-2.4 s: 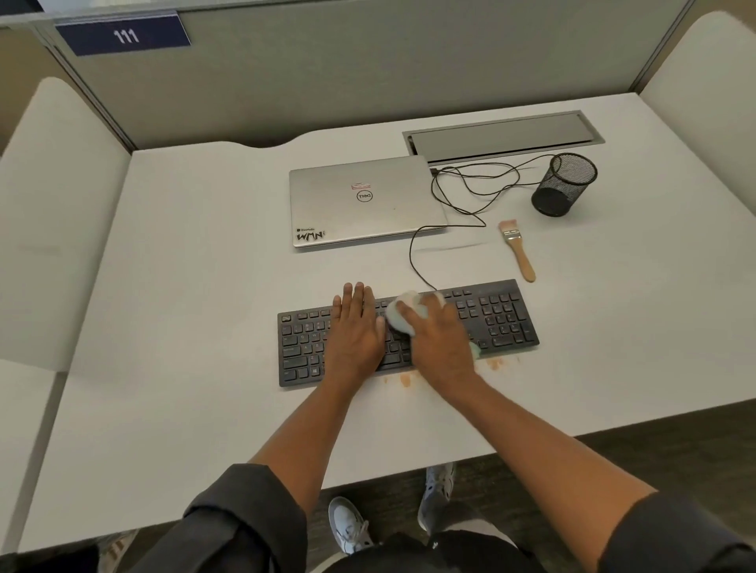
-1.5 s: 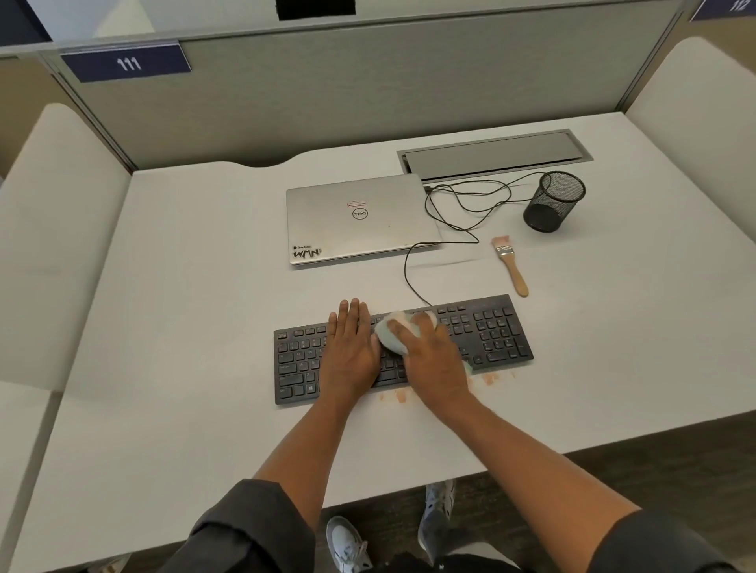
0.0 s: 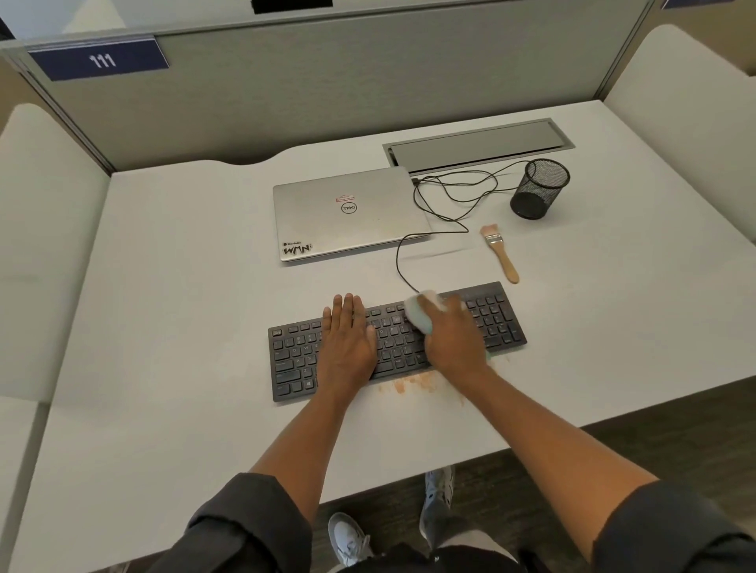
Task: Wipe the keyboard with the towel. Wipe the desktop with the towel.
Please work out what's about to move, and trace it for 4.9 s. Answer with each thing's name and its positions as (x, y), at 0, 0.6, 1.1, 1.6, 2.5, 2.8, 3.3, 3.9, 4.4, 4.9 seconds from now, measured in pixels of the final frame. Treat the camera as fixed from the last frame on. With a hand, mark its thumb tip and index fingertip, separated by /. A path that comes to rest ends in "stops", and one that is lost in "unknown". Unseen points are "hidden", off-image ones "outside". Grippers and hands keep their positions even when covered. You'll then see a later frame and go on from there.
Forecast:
black wired keyboard: (397, 340) (397, 340) (397, 340) (393, 338) (399, 267) (412, 263) (415, 266) (413, 288) (416, 299) (413, 304)
striped towel: (429, 315) (504, 311) (443, 336) (538, 344) (494, 341) (400, 387) (359, 333) (415, 370) (405, 390) (300, 393)
left hand: (368, 325)/(353, 297) (369, 326)/(352, 297) (378, 330)/(361, 296) (394, 382)/(390, 296) (393, 311)/(390, 225) (407, 307)/(398, 223) (405, 311)/(393, 228) (412, 329)/(397, 255) (406, 321)/(388, 269) (278, 421)/(258, 387)
right hand: (430, 336)/(416, 299) (512, 331)/(493, 300) (450, 352)/(439, 312) (532, 366)/(550, 328) (477, 356)/(484, 323) (414, 396)/(407, 357) (355, 342)/(350, 311) (427, 389)/(404, 366) (407, 405)/(385, 379) (303, 406)/(278, 386)

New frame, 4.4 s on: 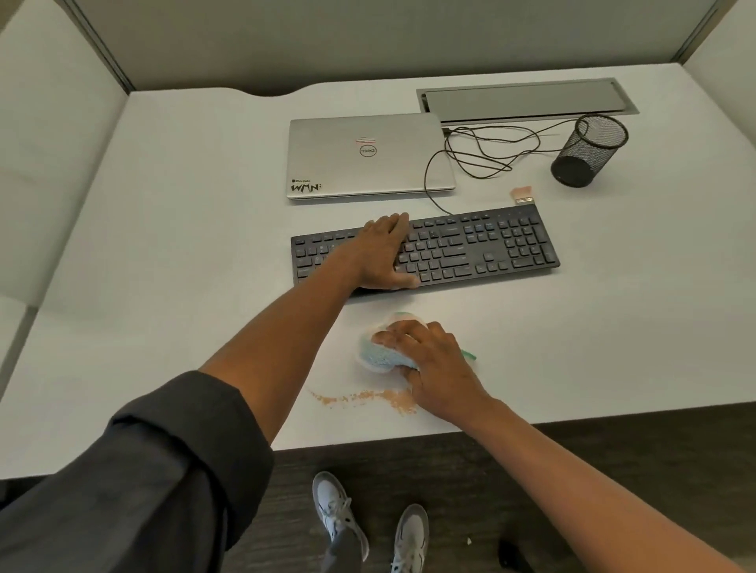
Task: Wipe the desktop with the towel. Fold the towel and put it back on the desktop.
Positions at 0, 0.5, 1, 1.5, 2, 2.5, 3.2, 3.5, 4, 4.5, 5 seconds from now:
striped towel: (396, 346) (263, 358) (318, 425) (613, 458) (277, 470) (629, 452) (239, 450) (361, 437) (303, 512) (431, 475) (435, 555)
left hand: (410, 274)/(397, 217) (258, 359)/(241, 322) (259, 362)/(238, 327) (256, 364)/(239, 329) (257, 363)/(236, 327) (252, 361)/(239, 327) (233, 358)/(224, 323) (240, 360)/(234, 326) (245, 360)/(238, 327) (249, 364)/(243, 329) (392, 389)/(394, 348)
right hand: (396, 364)/(375, 331) (284, 346)/(260, 321) (326, 412)/(304, 370) (581, 418)/(609, 372) (297, 408)/(290, 360) (604, 415)/(626, 374) (289, 406)/(255, 385) (403, 381)/(375, 351) (366, 454)/(326, 438) (446, 409)/(437, 375) (446, 408)/(444, 382)

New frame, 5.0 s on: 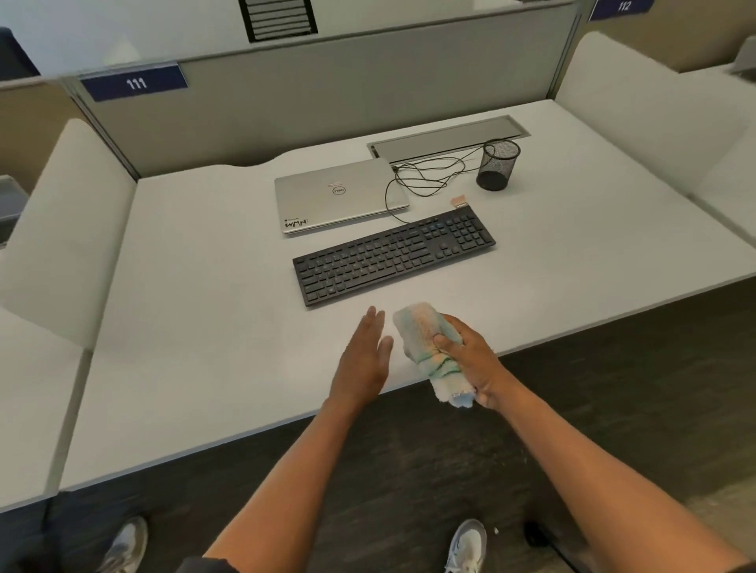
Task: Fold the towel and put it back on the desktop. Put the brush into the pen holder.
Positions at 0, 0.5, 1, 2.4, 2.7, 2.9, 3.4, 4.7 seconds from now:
striped towel: (432, 351) (498, 292) (527, 258) (558, 207) (556, 205) (562, 200) stops
wooden-handled brush: (459, 202) (459, 202) (459, 202) (459, 202) (459, 202) (459, 202) (459, 202) (481, 218)
left hand: (394, 335)/(390, 309) (469, 275)/(472, 276) (517, 246)/(509, 241) (531, 203)/(512, 209) (527, 195)/(512, 206) (505, 197)/(500, 196) (511, 234)/(466, 195) (492, 248)/(465, 198)
right hand: (433, 332)/(429, 320) (492, 272)/(483, 278) (567, 224)/(532, 241) (561, 197)/(568, 195) (562, 201)/(566, 184) (556, 176)/(551, 159) (480, 203)/(477, 197) (481, 204)/(477, 202)

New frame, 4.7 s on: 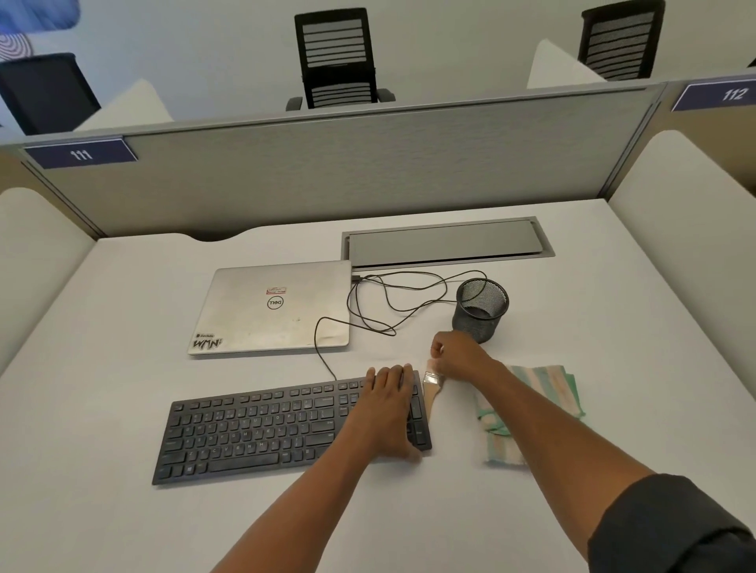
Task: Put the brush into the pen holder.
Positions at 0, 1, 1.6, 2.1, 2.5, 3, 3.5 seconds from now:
wooden-handled brush: (431, 389) (453, 377) (446, 372) (463, 333) (493, 275) (493, 280) (481, 283)
left hand: (423, 453)/(409, 363) (424, 456)/(409, 365) (418, 375)/(419, 374) (448, 305)/(452, 306) (485, 248)/(491, 227) (494, 254)/(501, 246) (482, 265)/(473, 246)
right hand: (439, 365)/(435, 360) (473, 337)/(466, 333) (480, 352)/(479, 351) (477, 338)/(472, 333) (499, 283)/(499, 276) (495, 276)/(493, 279) (501, 285)/(496, 283)

